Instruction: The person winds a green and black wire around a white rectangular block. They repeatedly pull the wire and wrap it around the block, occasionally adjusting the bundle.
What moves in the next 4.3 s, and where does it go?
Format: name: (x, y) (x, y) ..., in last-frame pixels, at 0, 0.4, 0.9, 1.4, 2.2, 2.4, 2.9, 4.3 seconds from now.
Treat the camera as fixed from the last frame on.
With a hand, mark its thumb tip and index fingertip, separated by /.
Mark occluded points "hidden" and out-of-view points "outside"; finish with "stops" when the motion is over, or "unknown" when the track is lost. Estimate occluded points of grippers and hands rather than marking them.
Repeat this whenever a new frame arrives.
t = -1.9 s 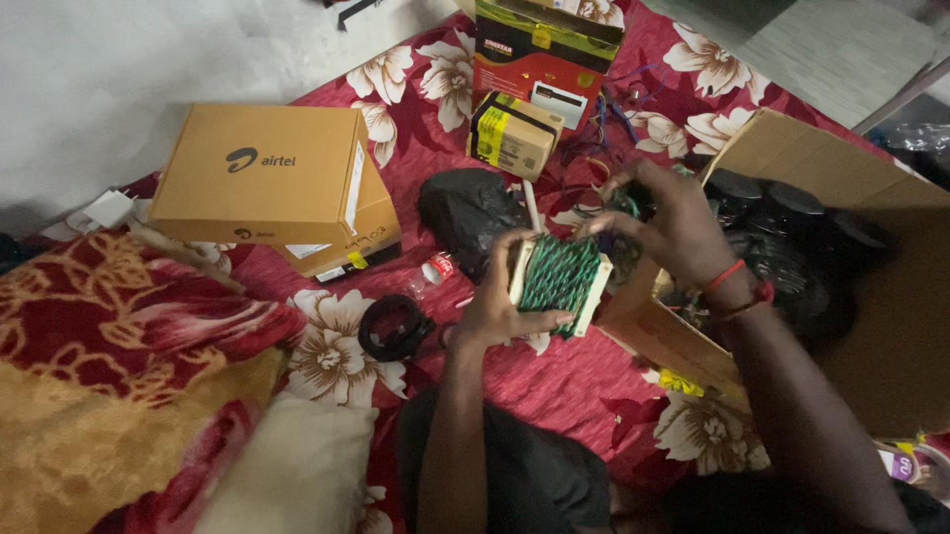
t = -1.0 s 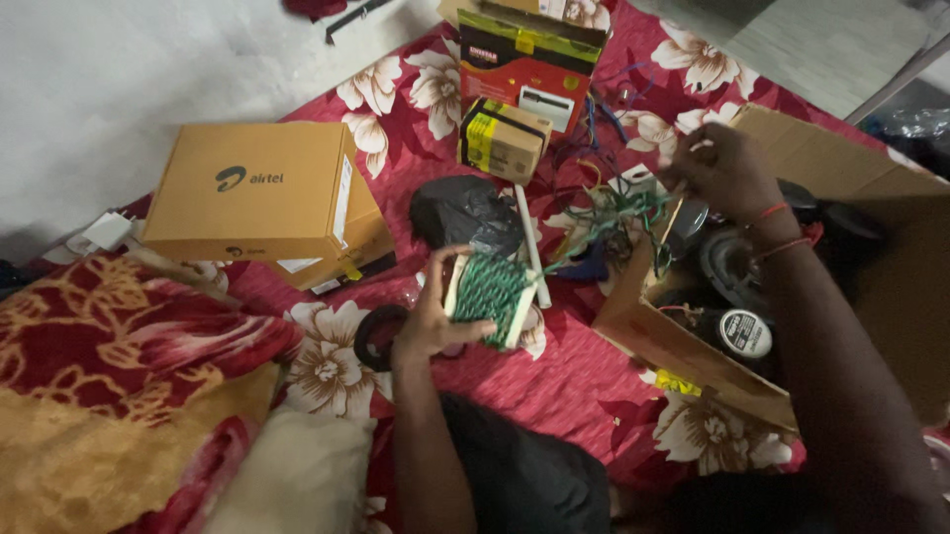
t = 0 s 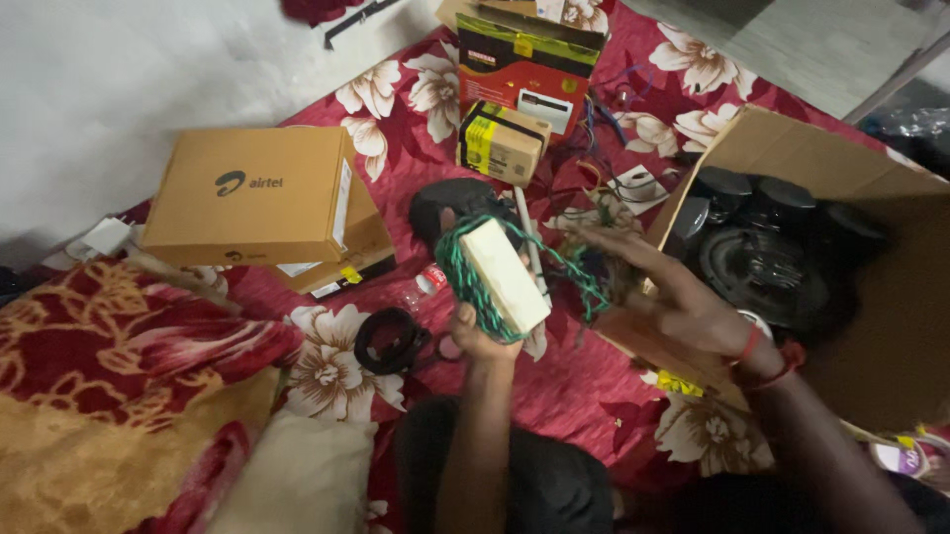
white rectangular block: (500, 277) (526, 291) (506, 299) (525, 286) (499, 264) (505, 271) (521, 280) (531, 304)
green and black twisted wire: (527, 267) (511, 280) (515, 268) (528, 261) (556, 254) (557, 267) (570, 271) (543, 288)
left hand: (469, 314)/(491, 245) (482, 315)/(494, 218) (463, 317)/(491, 230) (482, 311)/(489, 225) (482, 285)/(456, 221) (513, 292)/(480, 223) (530, 294)/(497, 231) (498, 320)/(499, 236)
right hand: (629, 311)/(590, 237) (571, 300)/(584, 257) (579, 311)/(577, 238) (573, 337)/(597, 239) (696, 254)/(713, 235) (680, 267)/(686, 247) (708, 264)/(695, 227) (616, 323)/(619, 300)

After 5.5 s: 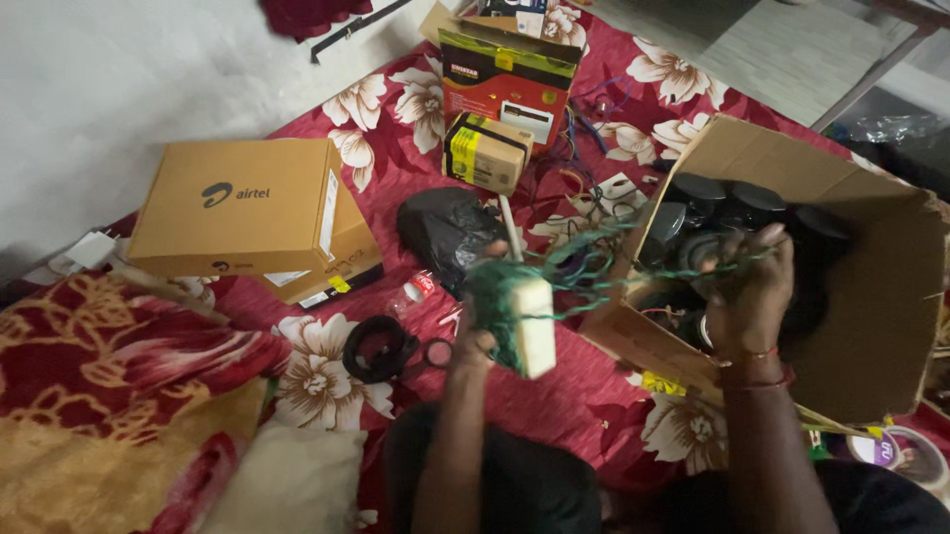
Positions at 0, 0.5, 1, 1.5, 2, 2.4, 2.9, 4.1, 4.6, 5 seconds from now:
white rectangular block: (527, 322) (417, 264) (474, 274) (411, 266) (411, 253) (466, 263) (538, 300) (470, 266) (442, 253) (414, 263)
green and black twisted wire: (557, 294) (497, 261) (467, 279) (464, 268) (473, 265) (473, 276) (545, 297) (470, 287) (453, 275) (459, 283)
left hand: (467, 322)/(514, 279) (397, 293)/(384, 262) (447, 297)/(439, 244) (401, 296)/(377, 257) (393, 280)/(376, 252) (465, 279)/(420, 239) (549, 338)/(512, 241) (446, 293)/(432, 248) (423, 279)/(402, 246) (405, 269)/(385, 256)
right hand: (768, 226)/(756, 242) (703, 262)/(711, 243) (528, 314)/(520, 276) (599, 255)/(585, 249) (627, 248)/(619, 237) (529, 311)/(522, 285) (577, 252)/(582, 240) (542, 310)/(533, 287) (575, 348)/(553, 326) (601, 389)/(574, 375)

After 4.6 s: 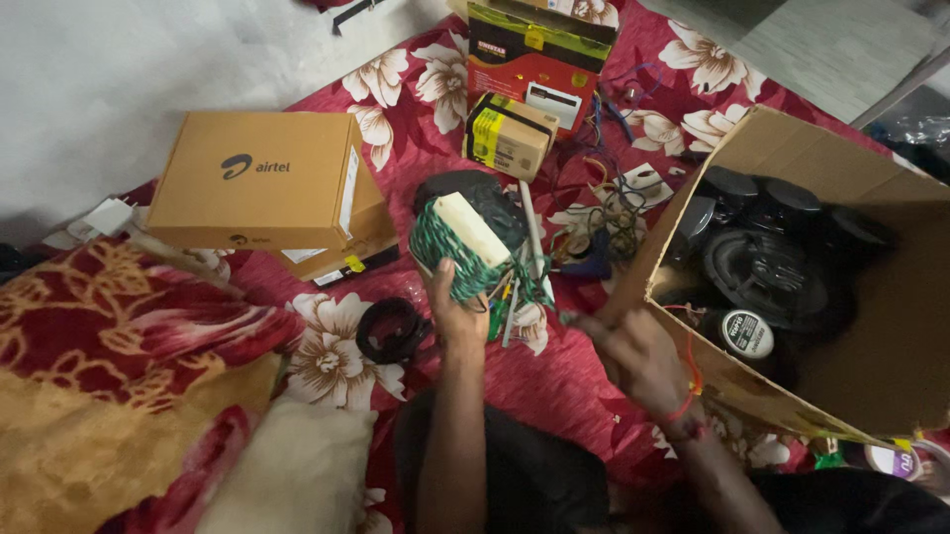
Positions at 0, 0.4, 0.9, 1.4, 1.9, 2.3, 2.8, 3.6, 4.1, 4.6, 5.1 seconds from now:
white rectangular block: (465, 240) (435, 250) (475, 238) (490, 260) (422, 252) (475, 250) (503, 240) (521, 254) (557, 318) (445, 250) (396, 255)
green and black twisted wire: (475, 264) (481, 272) (487, 268) (500, 283) (493, 279) (480, 288) (500, 271) (536, 271) (543, 283) (488, 279) (466, 263)
left hand: (445, 266)/(424, 232) (426, 256)/(405, 241) (456, 260)/(449, 233) (465, 289)/(455, 227) (399, 280)/(405, 232) (445, 277)/(462, 232) (479, 268)/(473, 237) (492, 283)/(484, 232) (509, 335)/(528, 235) (421, 283)/(411, 245) (373, 287)/(383, 244)
right hand: (596, 344)/(576, 320) (623, 387)/(596, 371) (597, 365)/(597, 347) (586, 297)/(582, 288) (660, 253)/(652, 246) (542, 302)/(541, 272) (537, 349)/(541, 303) (633, 287)/(631, 259) (598, 271)/(596, 257) (594, 363)/(596, 314) (732, 272)/(727, 272)

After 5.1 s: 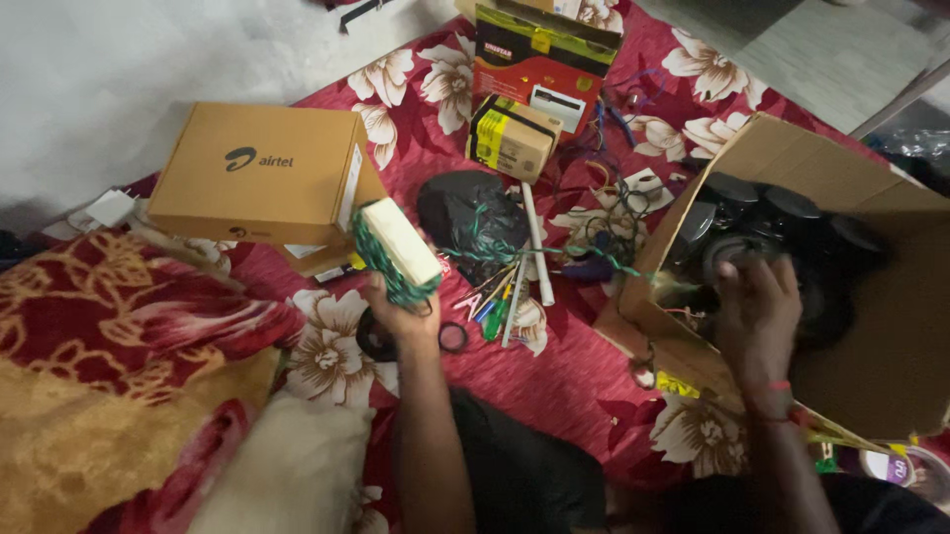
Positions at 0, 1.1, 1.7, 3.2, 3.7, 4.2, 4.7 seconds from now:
white rectangular block: (398, 248) (509, 271) (531, 255) (529, 269) (506, 261) (508, 267) (412, 238)
green and black twisted wire: (468, 257) (536, 268) (535, 274) (540, 272) (520, 279) (526, 285) (450, 269)
left hand: (374, 279)/(384, 236) (473, 288)/(482, 217) (518, 279)/(485, 219) (493, 290)/(495, 233) (477, 292)/(474, 226) (475, 295)/(485, 233) (388, 264)/(394, 231)
right hand: (735, 270)/(730, 270) (629, 267)/(612, 261) (576, 330)/(579, 317) (632, 283)/(625, 247) (594, 311)/(586, 302) (616, 305)/(604, 319) (632, 333)/(613, 316)

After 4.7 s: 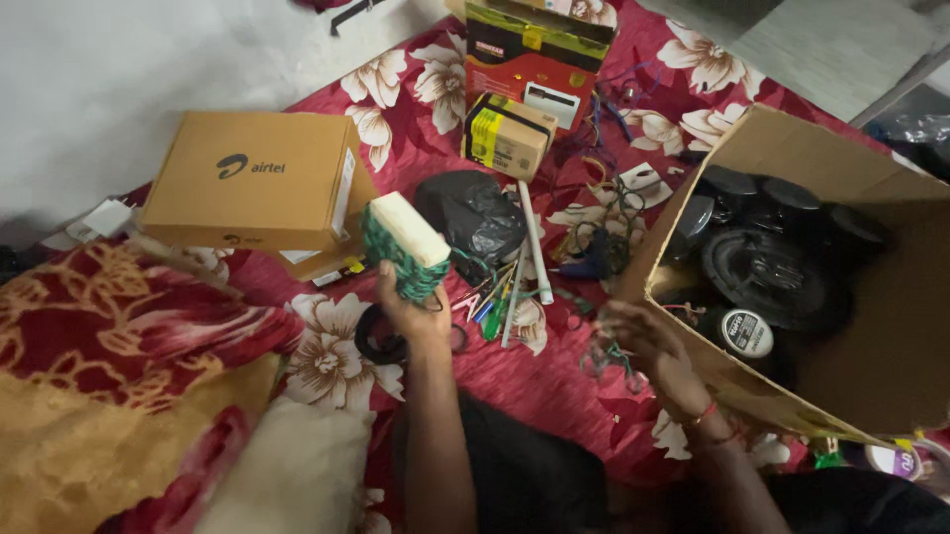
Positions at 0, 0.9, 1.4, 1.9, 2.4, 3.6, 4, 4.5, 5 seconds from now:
white rectangular block: (407, 240) (542, 250) (540, 245) (536, 249) (546, 253) (530, 260) (516, 250) (520, 246) (507, 236)
green and black twisted wire: (445, 270) (543, 255) (541, 248) (539, 253) (548, 256) (544, 274) (530, 279) (534, 275) (513, 269)
left hand: (383, 266)/(389, 233) (554, 264)/(499, 212) (554, 252)/(496, 205) (545, 248)/(504, 210) (556, 249)/(511, 216) (531, 272)/(506, 208) (518, 257)/(487, 204) (523, 257)/(488, 197) (509, 251)/(459, 194)
right hand: (629, 331)/(609, 314) (570, 289)/(565, 277) (561, 323)/(554, 317) (575, 348)/(573, 331) (563, 357)/(559, 343) (643, 311)/(626, 303) (598, 331)/(595, 313) (634, 287)/(625, 266) (648, 376)/(620, 336)

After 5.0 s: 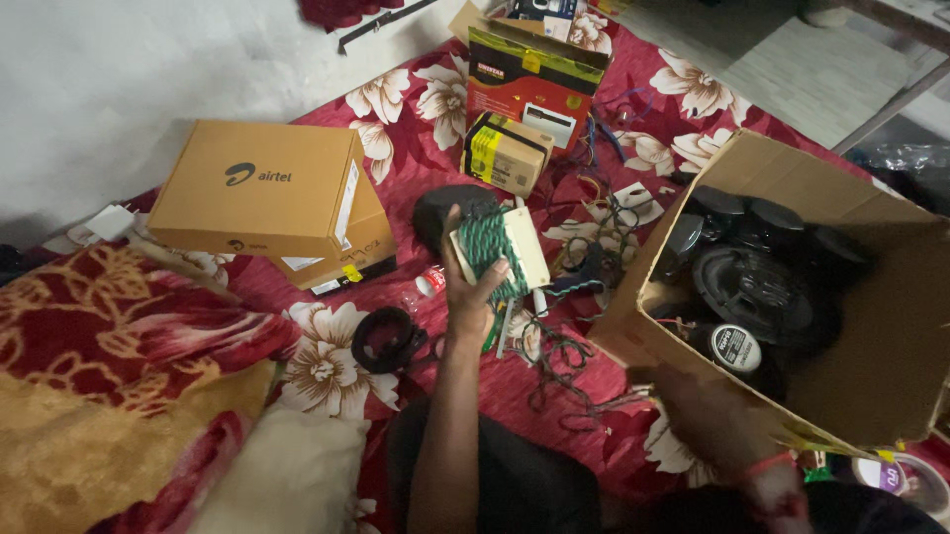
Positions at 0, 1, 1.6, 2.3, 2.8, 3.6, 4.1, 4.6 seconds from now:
white rectangular block: (502, 252) (556, 267) (543, 265) (545, 270) (537, 265) (528, 267) (544, 274) (576, 308)
green and black twisted wire: (508, 285) (549, 280) (541, 281) (541, 287) (535, 281) (529, 284) (546, 294) (576, 309)
left hand: (504, 266)/(456, 211) (567, 285)/(506, 224) (558, 284)/(496, 231) (548, 280)/(511, 237) (553, 276)/(493, 222) (535, 269)/(492, 224) (557, 280)/(513, 223) (583, 328)/(566, 247)
right hand: (637, 390)/(610, 351) (581, 301)/(615, 288) (573, 308)/(585, 294) (585, 298)/(580, 303) (571, 324)/(571, 326) (583, 392)/(588, 373) (615, 355)/(609, 333) (617, 298)/(635, 275)

